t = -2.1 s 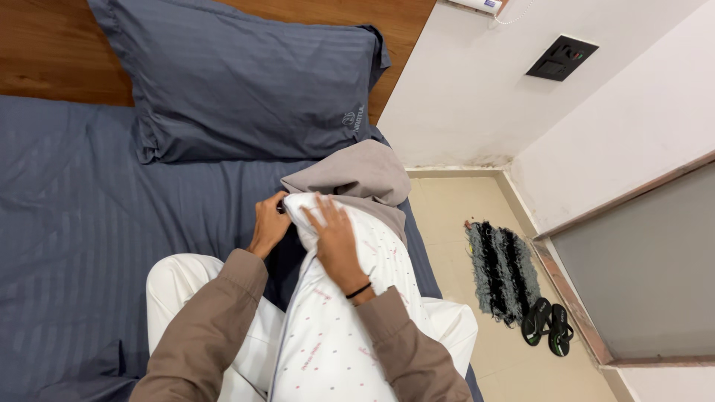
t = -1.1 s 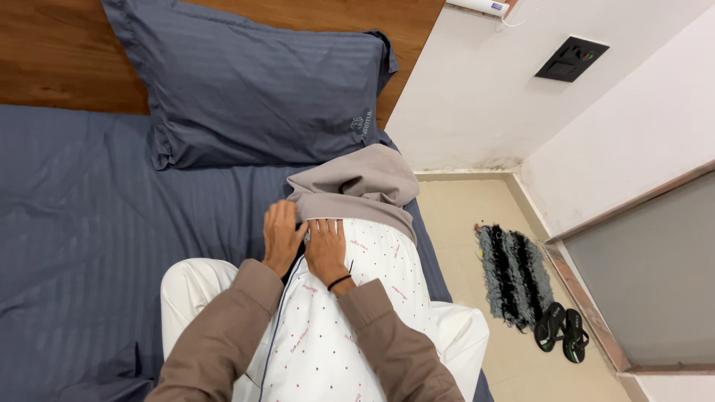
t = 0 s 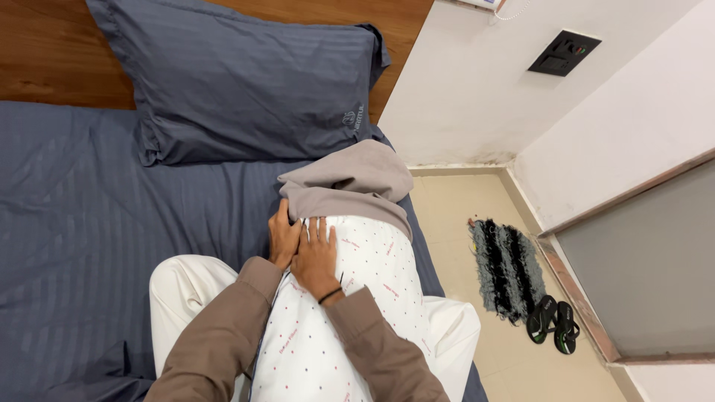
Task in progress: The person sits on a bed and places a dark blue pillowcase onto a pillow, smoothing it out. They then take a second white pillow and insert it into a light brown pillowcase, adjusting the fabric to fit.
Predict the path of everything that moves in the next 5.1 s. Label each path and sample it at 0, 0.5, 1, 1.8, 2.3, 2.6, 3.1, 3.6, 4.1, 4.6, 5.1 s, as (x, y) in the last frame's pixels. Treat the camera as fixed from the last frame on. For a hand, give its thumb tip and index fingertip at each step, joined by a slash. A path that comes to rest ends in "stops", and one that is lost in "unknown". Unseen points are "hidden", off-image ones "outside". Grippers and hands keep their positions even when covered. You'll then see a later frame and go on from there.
white dotted pillow: (344, 307) (338, 310) (342, 307) (347, 317) (350, 315) (341, 309) (351, 278) (341, 298) (347, 304) (348, 300) (351, 300)
light brown pillowcase: (353, 184) (354, 187) (356, 191) (355, 196) (354, 199) (348, 193) (371, 165) (359, 184) (366, 188) stops
left hand: (300, 218)/(294, 204) (301, 239)/(311, 220) (326, 222)/(332, 218) (399, 256)/(402, 256) (342, 237)/(341, 230) (284, 244)/(273, 232) (311, 201)/(298, 190) (304, 226)/(294, 210) (311, 232)/(307, 215) (316, 229)/(312, 207) (313, 225)/(300, 202)
right hand: (292, 257)/(305, 224) (379, 243)/(373, 235) (408, 253)/(390, 253) (406, 259)/(394, 264) (407, 258)/(402, 259) (400, 252)/(405, 236) (432, 216)/(440, 211) (385, 243)/(384, 230) (305, 266)/(309, 240) (309, 267)/(311, 238) (306, 270)/(317, 236)

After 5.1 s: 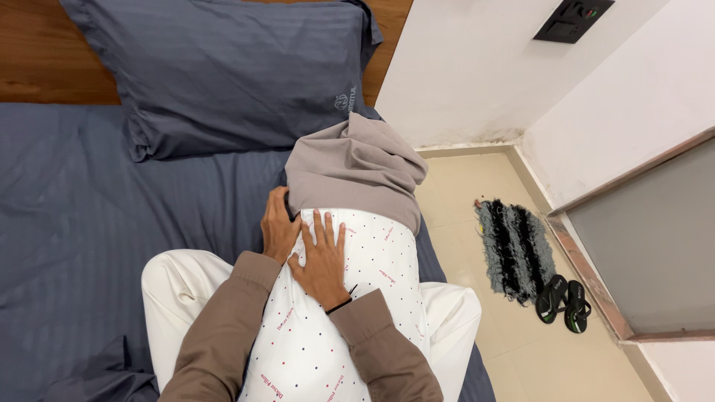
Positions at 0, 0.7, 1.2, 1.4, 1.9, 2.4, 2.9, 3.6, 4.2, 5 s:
white dotted pillow: (343, 286) (339, 287) (345, 290) (340, 285) (343, 281) (330, 286) (338, 286) (358, 232) (342, 262) (347, 273)
light brown pillowcase: (357, 169) (353, 170) (361, 171) (356, 168) (352, 173) (350, 174) (354, 174) (366, 129) (356, 156) (364, 164)
left hand: (302, 211)/(287, 189) (299, 223)/(296, 220) (322, 215)/(332, 210) (365, 211)/(379, 204) (376, 219)/(386, 208) (408, 240)/(411, 241) (369, 210)/(378, 200) (309, 166)/(296, 152) (322, 199)/(325, 185) (352, 204)/(366, 196)
right hand: (295, 257)/(305, 223) (296, 264)/(309, 234) (356, 244)/(363, 228) (399, 235)/(410, 228) (406, 235)/(389, 233) (396, 241)/(390, 238) (408, 234)/(406, 245) (438, 177)/(449, 166) (389, 222)/(387, 203) (353, 242)/(365, 217)

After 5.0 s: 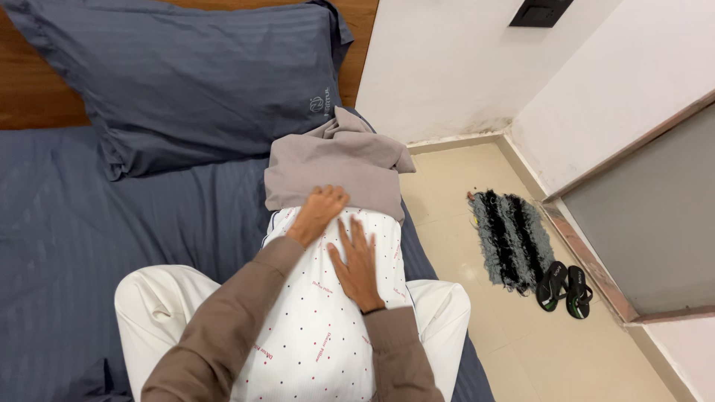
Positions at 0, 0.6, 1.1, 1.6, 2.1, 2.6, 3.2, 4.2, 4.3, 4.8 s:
light brown pillowcase: (337, 166) (339, 172) (336, 169) (332, 174) (323, 174) (329, 175) (323, 172) (325, 178) (322, 176) (327, 179)
left hand: (328, 208)/(342, 199) (339, 225)/(350, 217) (396, 216)/(394, 216) (371, 223)/(378, 212) (264, 227)/(265, 220) (275, 231)/(275, 211) (271, 217)/(260, 199) (276, 242)/(283, 233) (289, 234)/(295, 223) (304, 237)/(312, 227)
right hand: (330, 247)/(341, 221) (397, 241)/(399, 233) (391, 232)/(379, 235) (389, 238)/(379, 243) (364, 233)/(358, 218) (257, 260)/(249, 239) (272, 261)/(277, 232) (284, 261)/(291, 237) (282, 261)/(290, 237) (289, 266)/(293, 245)

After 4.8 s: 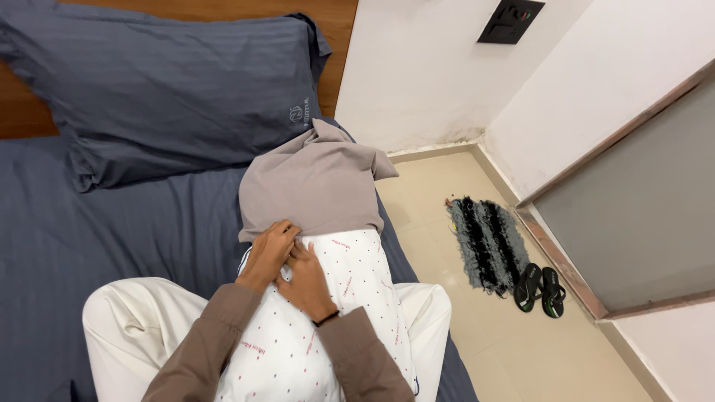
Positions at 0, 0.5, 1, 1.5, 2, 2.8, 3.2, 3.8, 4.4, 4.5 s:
light brown pillowcase: (313, 184) (311, 181) (313, 188) (314, 185) (312, 189) (319, 189) (319, 191) (318, 193) (319, 205) (317, 205)
left hand: (290, 242)/(298, 232) (357, 229)/(365, 219) (374, 240)/(373, 239) (351, 231)/(361, 221) (256, 235)/(242, 219) (262, 238)/(249, 226) (264, 242)/(257, 232) (257, 250)/(237, 235) (257, 271)/(263, 261) (251, 278)/(262, 261)
right hand: (276, 272)/(280, 251) (376, 241)/(375, 239) (372, 247)/(362, 245) (377, 244)/(382, 239) (373, 256)/(379, 236) (382, 258)/(386, 246) (379, 258)/(383, 246) (383, 266)/(386, 244) (383, 286)/(382, 267) (385, 292)/(383, 264)

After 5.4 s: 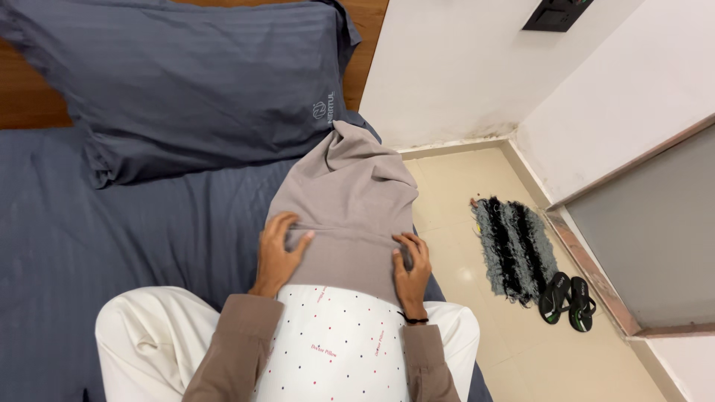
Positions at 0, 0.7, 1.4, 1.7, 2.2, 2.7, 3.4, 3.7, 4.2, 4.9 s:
white dotted pillow: (337, 306) (338, 314) (339, 323) (339, 331) (340, 326) (338, 322) (336, 282) (336, 289) (335, 290) (342, 283)
light brown pillowcase: (344, 213) (347, 222) (351, 235) (347, 246) (346, 242) (344, 242) (345, 194) (342, 207) (339, 210) (343, 206)
left hand: (312, 235)/(299, 219) (285, 239)/(279, 239) (282, 262)/(280, 259) (276, 269)/(276, 273) (284, 276)/(281, 275) (285, 273)/(271, 256) (294, 229)/(281, 211) (281, 245)/(275, 239) (285, 241)/(283, 239) (282, 227)/(276, 229)
right hand: (395, 249)/(395, 239) (409, 257)/(407, 253) (416, 276)/(412, 277) (429, 283)/(423, 281) (412, 290)/(410, 281) (415, 282)/(417, 266) (410, 231)/(412, 229) (411, 243)/(411, 245) (411, 243)/(409, 241) (415, 246)/(405, 237)

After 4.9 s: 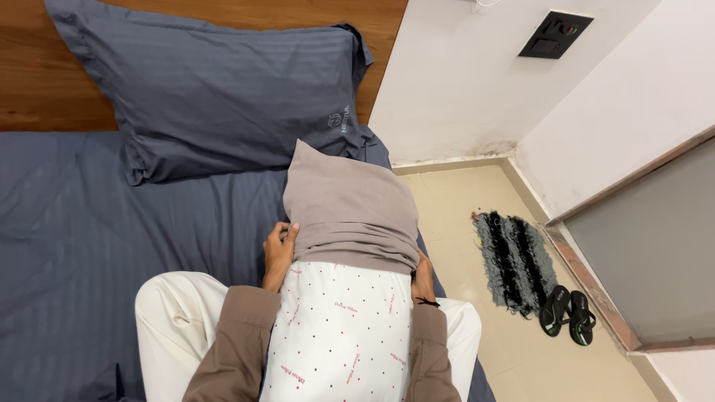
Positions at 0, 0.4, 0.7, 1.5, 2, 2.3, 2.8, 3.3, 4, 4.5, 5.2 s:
white dotted pillow: (349, 280) (348, 283) (348, 282) (351, 285) (352, 288) (350, 285) (349, 284) (351, 285) (354, 287) (356, 232) (361, 221)
light brown pillowcase: (352, 209) (349, 213) (350, 213) (351, 219) (365, 206) (358, 221) (357, 222) (357, 223) (358, 228) (373, 149) (365, 155)
left hand: (296, 225)/(291, 227) (290, 242)/(287, 249) (289, 237)/(284, 237) (297, 234)/(291, 233) (301, 242)/(306, 227) (296, 241)/(290, 229) (307, 233)/(305, 231) (320, 237)/(319, 235) (320, 236)/(308, 246) (312, 176)/(309, 163) (305, 213)/(321, 190)
right hand: (418, 249)/(409, 241) (424, 249)/(420, 251) (426, 248)/(422, 248) (423, 247)/(417, 242) (429, 239)/(431, 233) (426, 249)/(427, 246) (411, 244)/(407, 244) (412, 245)/(409, 245) (424, 254)/(416, 245) (427, 201)/(434, 191) (325, 219)/(319, 199)

